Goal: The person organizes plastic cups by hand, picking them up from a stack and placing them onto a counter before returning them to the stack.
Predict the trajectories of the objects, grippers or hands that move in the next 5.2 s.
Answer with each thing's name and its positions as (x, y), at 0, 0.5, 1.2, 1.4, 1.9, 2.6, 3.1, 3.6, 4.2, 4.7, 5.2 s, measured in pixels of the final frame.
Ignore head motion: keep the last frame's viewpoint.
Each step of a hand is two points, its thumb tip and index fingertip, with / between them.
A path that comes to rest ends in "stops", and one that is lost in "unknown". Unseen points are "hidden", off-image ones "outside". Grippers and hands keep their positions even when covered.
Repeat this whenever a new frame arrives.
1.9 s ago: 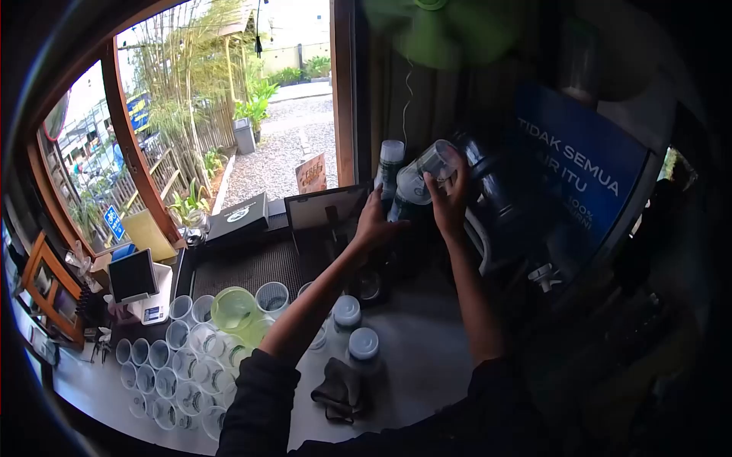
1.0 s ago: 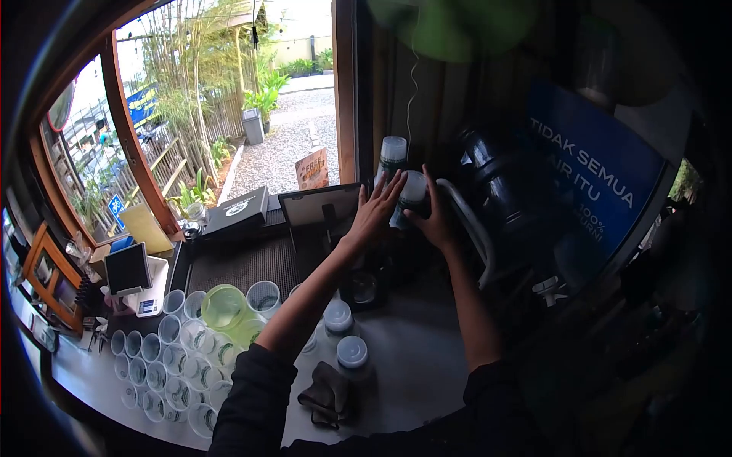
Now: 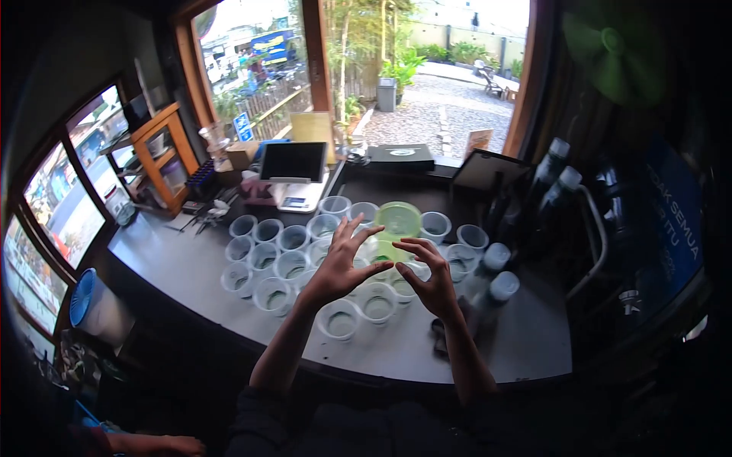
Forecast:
clear plastic cup with green logo: (242, 227) (242, 227) (242, 226) (233, 222) (216, 197) (297, 229) (394, 273) (477, 200) (577, 149) (569, 176) hidden
clear plastic cup with green logo: (239, 249) (239, 249) (245, 251) (236, 247) (209, 220) (289, 265) (386, 314) (464, 266) (613, 202) (609, 166) (578, 168)
left hand: (390, 270)/(382, 228) (217, 259)/(215, 242) (241, 242)/(243, 234) (231, 235)/(233, 230) (194, 211)/(196, 199) (269, 247)/(279, 231) (373, 272)/(405, 228) (468, 227)/(478, 184) (585, 164)/(570, 138) (574, 189)/(568, 166) (568, 197)/(554, 161)
right hand: (398, 267)/(397, 245) (234, 272)/(233, 247) (250, 245)/(250, 236) (244, 243)/(246, 231) (196, 211)/(234, 194) (286, 259)/(326, 222) (392, 323)/(427, 269) (477, 264)/(521, 224) (632, 197)/(642, 202) (618, 161)/(628, 160) (578, 156)/(588, 151)

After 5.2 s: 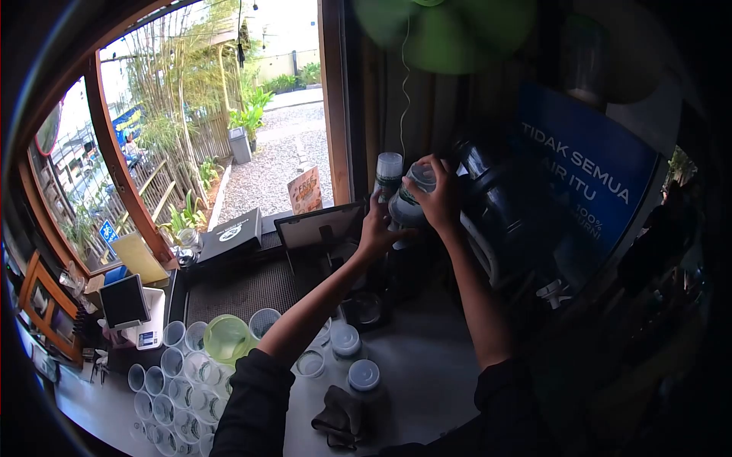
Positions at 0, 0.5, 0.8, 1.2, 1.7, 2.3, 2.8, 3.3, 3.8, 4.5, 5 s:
clear plastic cup with green logo: (414, 192) (405, 208) stops
clear plastic cup with green logo: (142, 432) (142, 432) (142, 432) (142, 432) (142, 432) (142, 432) (137, 430) (105, 418) (181, 435) (428, 318) (457, 204)
left hand: (414, 231)/(383, 190) (404, 249)/(394, 204) (393, 269)/(376, 214) (321, 349)/(294, 287) (170, 414)/(155, 365) (143, 443)/(127, 404) (144, 445)/(129, 411) (86, 419)/(96, 397) (167, 450)/(154, 403) (375, 321)/(368, 283) (409, 243)/(391, 204)
right hand: (407, 177)/(421, 164) (398, 207)/(408, 185) (407, 237)/(426, 206) (337, 326)/(342, 291) (178, 403)/(168, 374) (136, 415)/(127, 400) (150, 419)/(141, 405) (113, 437)/(102, 401) (189, 441)/(206, 429) (441, 325)/(470, 280) (464, 207)/(481, 174)

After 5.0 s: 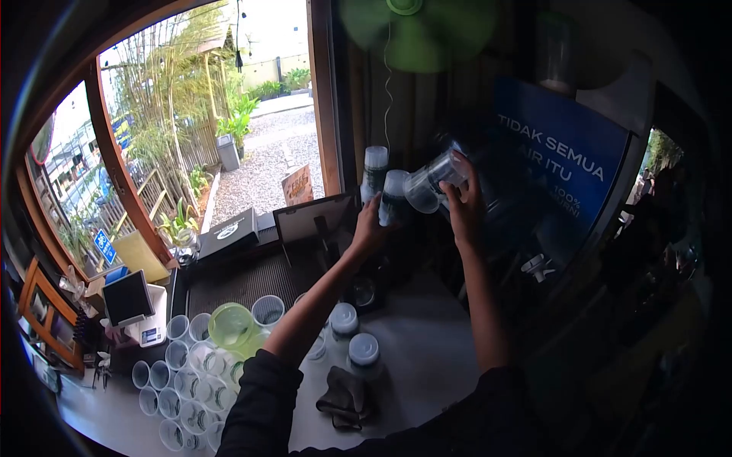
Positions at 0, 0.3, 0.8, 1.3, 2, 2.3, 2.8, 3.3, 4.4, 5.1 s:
clear plastic cup with green logo: (436, 182) (405, 170) (394, 191) (395, 192) (395, 192) (395, 192) (395, 192) (395, 192) (395, 192) hidden
clear plastic cup with green logo: (141, 374) (141, 374) (141, 374) (141, 374) (141, 374) (141, 374) (137, 371) (108, 338) (414, 260) (402, 164)
clear plastic cup with green logo: (149, 401) (149, 401) (149, 401) (149, 401) (149, 401) (149, 401) (144, 399) (109, 366) (345, 276) (352, 223)
left hand: (397, 224)/(379, 190) (389, 231)/(380, 193) (393, 238)/(378, 193) (387, 241)/(361, 195) (146, 355)/(137, 322) (141, 391)/(135, 368) (141, 388)/(142, 382) (103, 352)/(100, 343) (319, 285)/(325, 277) (329, 233)/(332, 229)
right hand: (442, 182)/(455, 155) (408, 173)/(411, 147) (399, 194)/(393, 172) (402, 208)/(415, 176) (151, 363)/(142, 346) (146, 386)/(141, 375) (160, 392)/(156, 383) (114, 350)/(135, 330) (441, 259)/(447, 219) (407, 164)/(413, 141)

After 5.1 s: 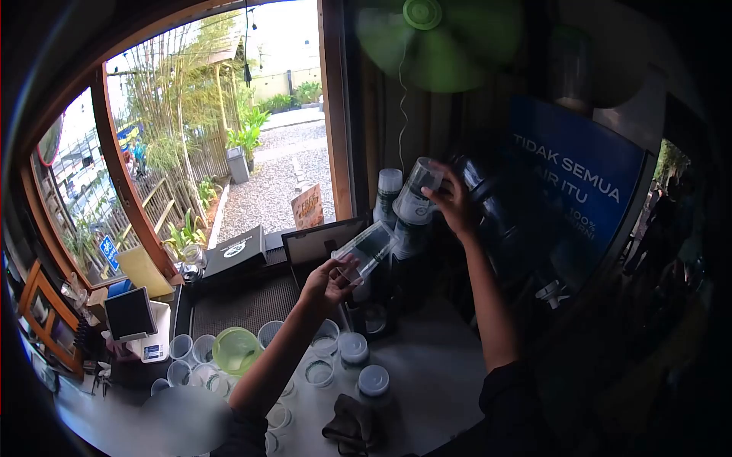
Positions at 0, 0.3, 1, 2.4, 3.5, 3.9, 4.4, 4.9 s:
clear plastic cup with green logo: (419, 191) (411, 217) (413, 201) hidden hidden hidden hidden hidden
clear plastic cup with green logo: (365, 251) (365, 252) (425, 212) (412, 214) stops
clear plastic cup with green logo: (174, 453) (174, 453) (174, 453) (174, 453) (174, 453) (177, 452) (118, 418) (148, 437)
left hand: (341, 262)/(343, 256) (342, 263)/(344, 258) (393, 233)/(404, 228) (396, 284)/(358, 239) (169, 449)/(155, 423) (175, 448)/(175, 441) (117, 412)/(127, 410) (115, 400)/(148, 407)
right hand: (425, 191)/(431, 166) (410, 218)/(416, 194) (427, 222)/(456, 187) (406, 278)/(436, 236) (171, 421)/(155, 402) (169, 415)/(159, 401) (125, 443)/(125, 397) (171, 456)/(160, 441)

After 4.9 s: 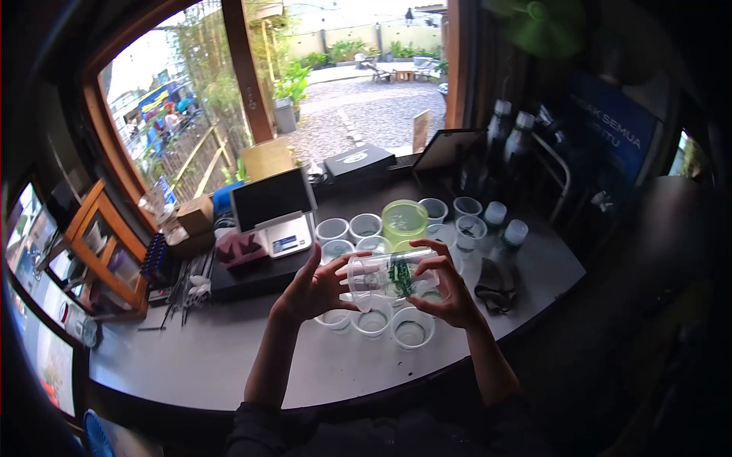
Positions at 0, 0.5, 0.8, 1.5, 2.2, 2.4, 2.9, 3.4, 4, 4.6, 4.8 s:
clear plastic cup with green logo: (391, 278) (518, 193) (562, 156) (514, 94) (500, 116) stops
clear plastic cup with green logo: (311, 280) (311, 280) (311, 280) (311, 280) (311, 280) (311, 280) (311, 280) (311, 280) (307, 282) (323, 227) (355, 225)
left hand: (330, 251)/(368, 255) (515, 215)/(501, 177) (529, 152)/(518, 140) (498, 102)/(491, 90) (499, 104)/(499, 96) (501, 105)/(498, 98) (481, 93)/(471, 80) (354, 192)/(345, 185) (299, 297)/(304, 291) (305, 253)/(302, 239) (331, 234)/(340, 226)
right hand: (410, 300)/(414, 273) (537, 209)/(551, 181) (570, 167)/(582, 150) (519, 96)/(521, 80) (505, 101)/(502, 99) (507, 100)/(505, 102) (496, 87)/(495, 79) (391, 224)/(371, 207) (334, 271)/(318, 268) (339, 238)/(332, 201) (374, 234)/(368, 198)

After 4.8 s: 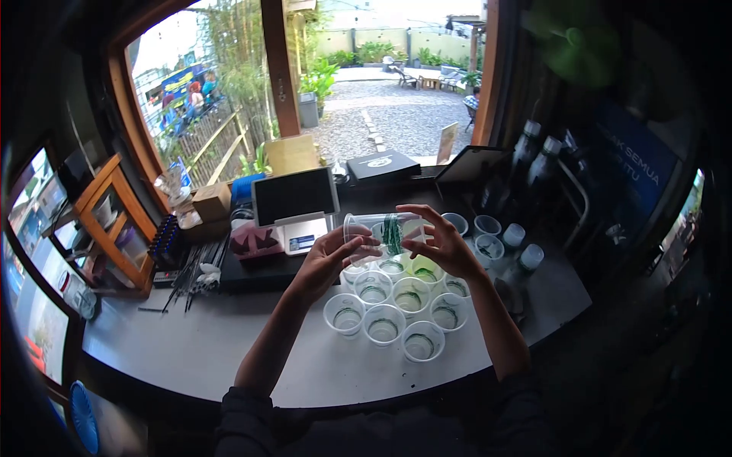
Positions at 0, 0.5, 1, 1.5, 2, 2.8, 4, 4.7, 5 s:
clear plastic cup with green logo: (382, 235) (530, 202) (590, 169) (564, 130) (552, 147) stops
clear plastic cup with green logo: (344, 314) (344, 314) (344, 314) (344, 314) (344, 314) (344, 314) (344, 314) (310, 270) (378, 246)
left hand: (359, 243)/(368, 235) (527, 221)/(528, 214) (563, 177)/(552, 167) (552, 162)/(541, 148) (549, 169)/(532, 140) (553, 166)/(538, 141) (341, 296)/(341, 280) (294, 262)/(302, 249) (344, 242)/(355, 229)
right hand: (403, 247)/(400, 210) (537, 212)/(559, 185) (594, 174)/(606, 158) (567, 136)/(573, 116) (556, 154)/(558, 133) (566, 156)/(580, 134) (375, 255)/(367, 246) (351, 244)/(346, 230) (403, 229)/(391, 217)

